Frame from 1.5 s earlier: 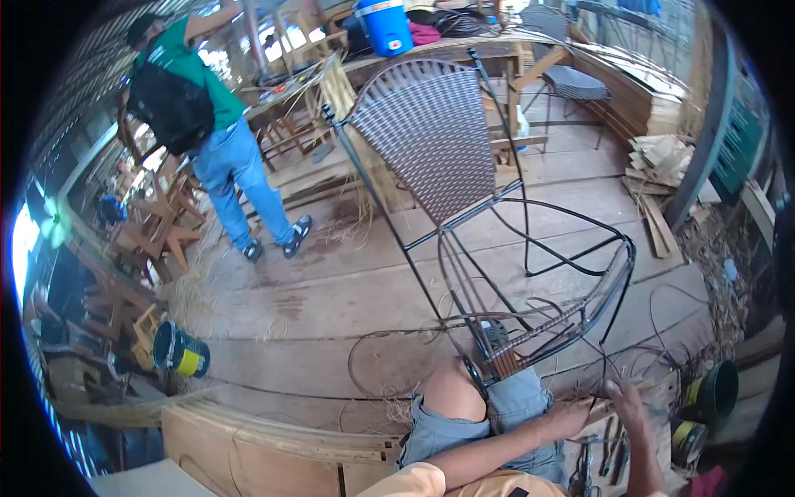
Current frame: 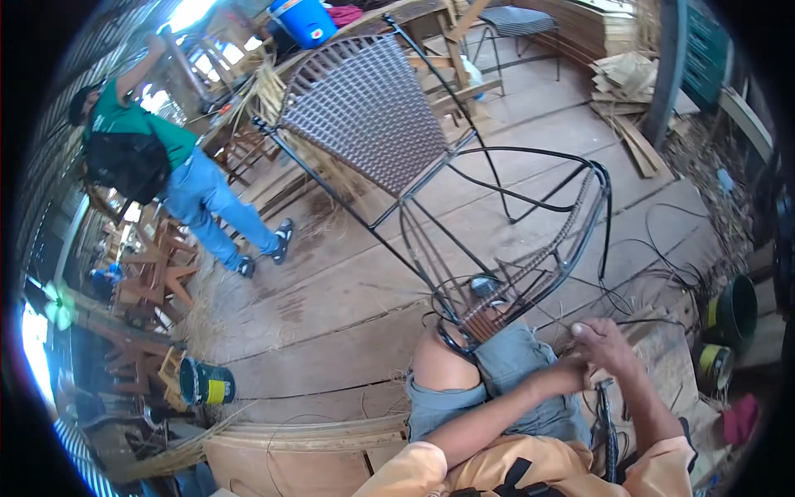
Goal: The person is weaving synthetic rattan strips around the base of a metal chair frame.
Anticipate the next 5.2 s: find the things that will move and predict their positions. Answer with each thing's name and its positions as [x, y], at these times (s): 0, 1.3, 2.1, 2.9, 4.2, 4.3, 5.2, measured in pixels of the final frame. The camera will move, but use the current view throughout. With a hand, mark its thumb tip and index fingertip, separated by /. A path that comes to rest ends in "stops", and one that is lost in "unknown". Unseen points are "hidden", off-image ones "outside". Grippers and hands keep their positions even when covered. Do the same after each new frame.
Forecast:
long brown synthetic rattan strip: [584, 348] [555, 326] [513, 296] [592, 357] [644, 352] [652, 352] [603, 339]
left hand: [588, 382]/[601, 370] [582, 395]/[587, 390] [478, 316]/[485, 315] [566, 311]/[570, 313] [595, 287]/[600, 299] [604, 320]/[605, 326] [613, 437]/[616, 433]
right hand: [577, 332]/[574, 343] [577, 328]/[564, 344] [544, 310]/[545, 289] [611, 367]/[606, 364] [692, 374]/[693, 374] [681, 358]/[683, 356] [600, 316]/[596, 330]

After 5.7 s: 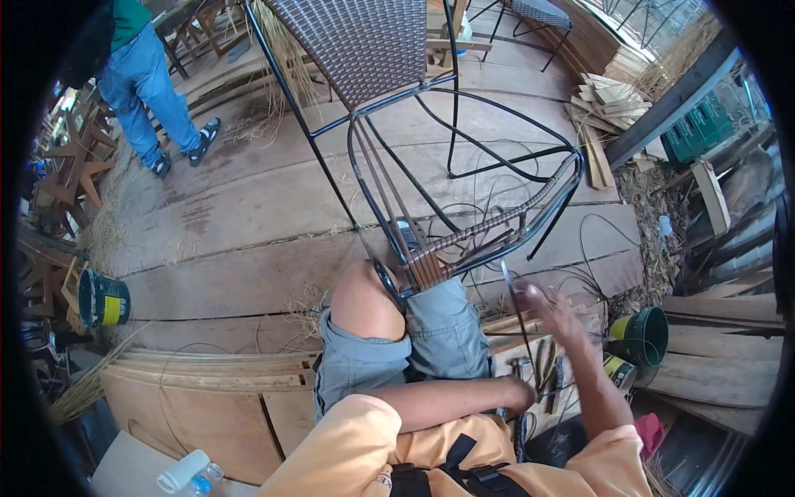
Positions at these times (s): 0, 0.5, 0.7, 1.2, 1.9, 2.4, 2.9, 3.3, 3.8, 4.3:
long brown synthetic rattan strip: [522, 326] [553, 342] [526, 310] [550, 339] [553, 279] [505, 287] [482, 295] [488, 287] [539, 306] [586, 336]
left hand: [519, 401]/[518, 396] [536, 321]/[533, 316] [517, 381]/[518, 375] [532, 298]/[527, 302] [529, 274]/[527, 267] [509, 332]/[505, 312] [523, 357]/[504, 352] [490, 427]/[477, 369] [586, 419]/[611, 384] [545, 321]/[532, 318]
right hand: [544, 304]/[538, 308] [589, 331]/[593, 324] [526, 279]/[515, 285] [587, 336]/[589, 332] [521, 302]/[523, 304] [514, 258]/[503, 271] [489, 251]/[486, 264] [469, 264]/[466, 271] [575, 335]/[575, 333] [687, 353]/[694, 348]

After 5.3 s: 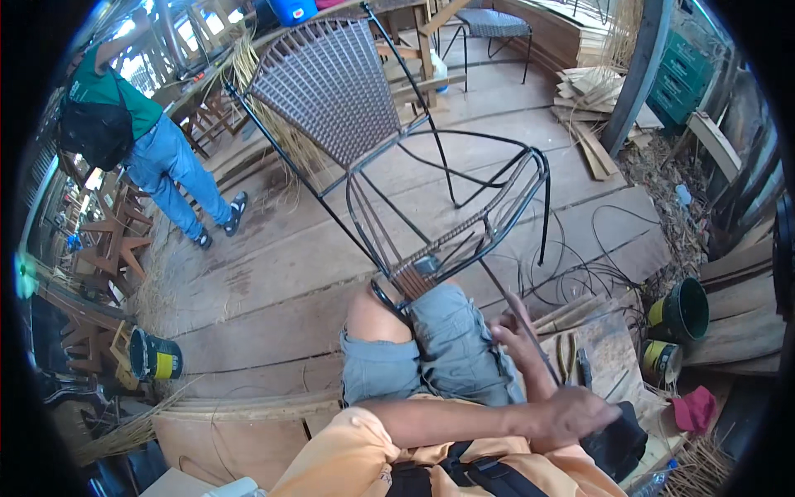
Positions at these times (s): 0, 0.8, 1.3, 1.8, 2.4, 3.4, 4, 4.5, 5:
long brown synthetic rattan strip: [522, 317] [619, 295] [562, 304] [604, 281] [589, 301] [574, 316] [573, 292] [572, 277] [572, 277]
left hand: [597, 407]/[594, 401] [535, 285]/[521, 282] [626, 415]/[624, 402] [541, 277]/[528, 280] [595, 327]/[585, 300] [626, 405]/[627, 384] [429, 320]/[428, 311] [508, 277]/[503, 267] [417, 276]/[416, 261]
right hand: [496, 326]/[505, 296] [748, 360]/[745, 358] [546, 288]/[525, 285] [734, 347]/[732, 342] [590, 303]/[577, 311] [557, 297]/[540, 304] unknown

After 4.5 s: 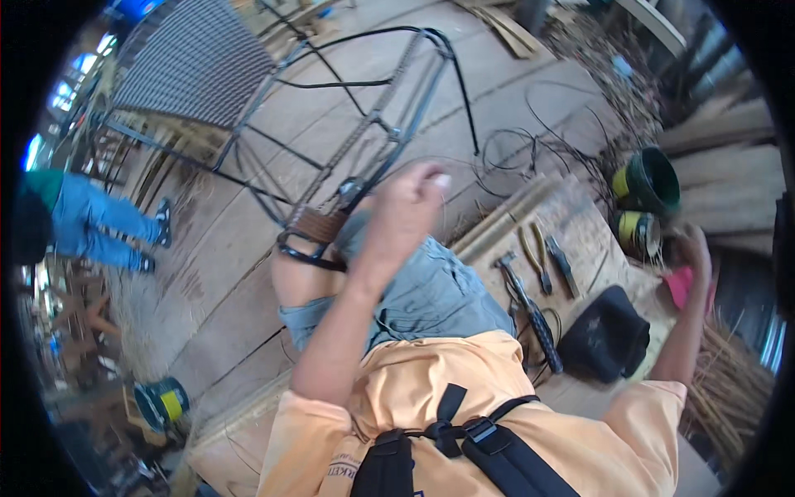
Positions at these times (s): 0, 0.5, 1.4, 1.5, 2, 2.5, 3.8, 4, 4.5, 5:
metal chair frame with woven backrest: [267, 112] [287, 102] [258, 116] [254, 120] [253, 123] [252, 119] [265, 108] [264, 109] [256, 107] [239, 114]
long brown synthetic rattan strip: [534, 155] [534, 155] [534, 155] [534, 155] [534, 155] [534, 155] [387, 215] [360, 201] [307, 182] [297, 184]
black-handled snips: [522, 326] [522, 326] [528, 294] [532, 294] [525, 273] [457, 225] [478, 253] stops
claw hammer: [529, 311] [531, 306] [577, 269] stops
left hand: [441, 179]/[434, 169] [334, 210]/[328, 193] [351, 212]/[345, 196] [359, 194]/[353, 181] [395, 158]/[391, 148] [390, 137]/[379, 132] [346, 218]/[340, 200] [327, 204]/[323, 191] [276, 169]/[273, 159] [261, 160]/[259, 151]
right hand: [679, 229]/[679, 235] [537, 298]/[542, 295] [536, 308]/[543, 291] [538, 305]/[544, 292] [533, 271]/[531, 266] [453, 229]/[476, 226] [375, 216]/[365, 203] [346, 208]/[335, 203] [306, 179]/[306, 168] [288, 173]/[293, 191]

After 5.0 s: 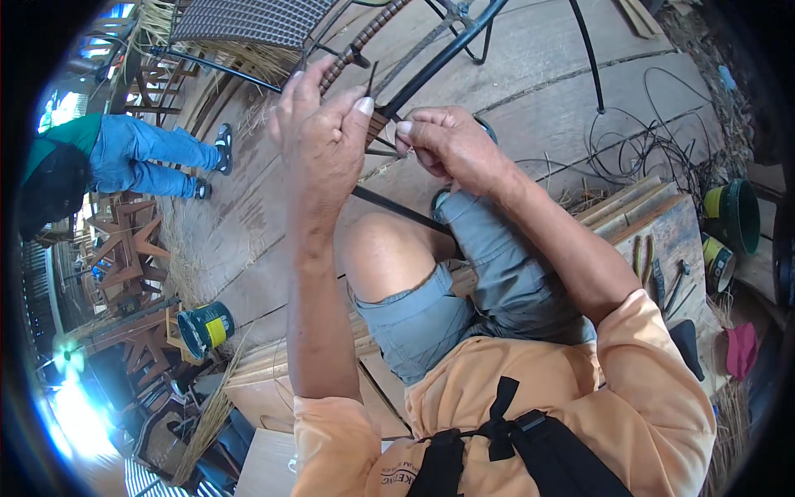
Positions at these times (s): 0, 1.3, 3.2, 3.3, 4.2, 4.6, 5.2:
metal chair frame with woven backrest: [323, 37] [348, 14] [369, 28] [364, 28] [370, 22] [374, 26] [365, 25]
long brown synthetic rattan strip: [395, 130] [419, 47] [480, 78] [474, 77] [481, 74] [487, 131] [462, 70]
left hand: [363, 105]/[358, 91] [378, 39]/[379, 59] [458, 114]/[449, 138] [458, 113]/[449, 138] [449, 112]/[446, 136] [366, 175]/[337, 157] [382, 156]/[402, 169]
right hand: [402, 126]/[406, 151] [690, 66]/[690, 65] [501, 139]/[517, 110] [500, 139]/[516, 109] [512, 140]/[518, 116] [447, 148]/[450, 139] [420, 95]/[432, 84]

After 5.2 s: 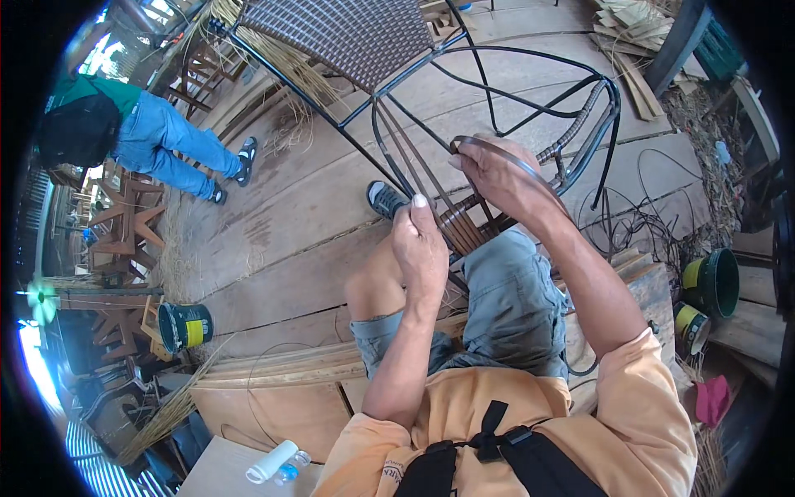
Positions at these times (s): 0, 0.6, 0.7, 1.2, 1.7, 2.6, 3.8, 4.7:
metal chair frame with woven backrest: [416, 87] [453, 81] [450, 83] [461, 82] [458, 88] stops
long brown synthetic rattan strip: [491, 147] [491, 195] [486, 207] [493, 186] [493, 100] [471, 69] [435, 119] [449, 99]
left hand: [417, 200]/[427, 214] [429, 228]/[431, 237] [433, 232]/[431, 237] [456, 251]/[449, 258] [467, 181]/[479, 197] [452, 114]/[458, 133] [435, 106]/[438, 119] [436, 103]/[441, 119]
right hand: [456, 159]/[465, 152] [459, 210]/[463, 206] [461, 224]/[462, 231] [489, 221]/[485, 230] outside [535, 70]/[533, 73] [463, 110]/[455, 105] [417, 109]/[413, 109]

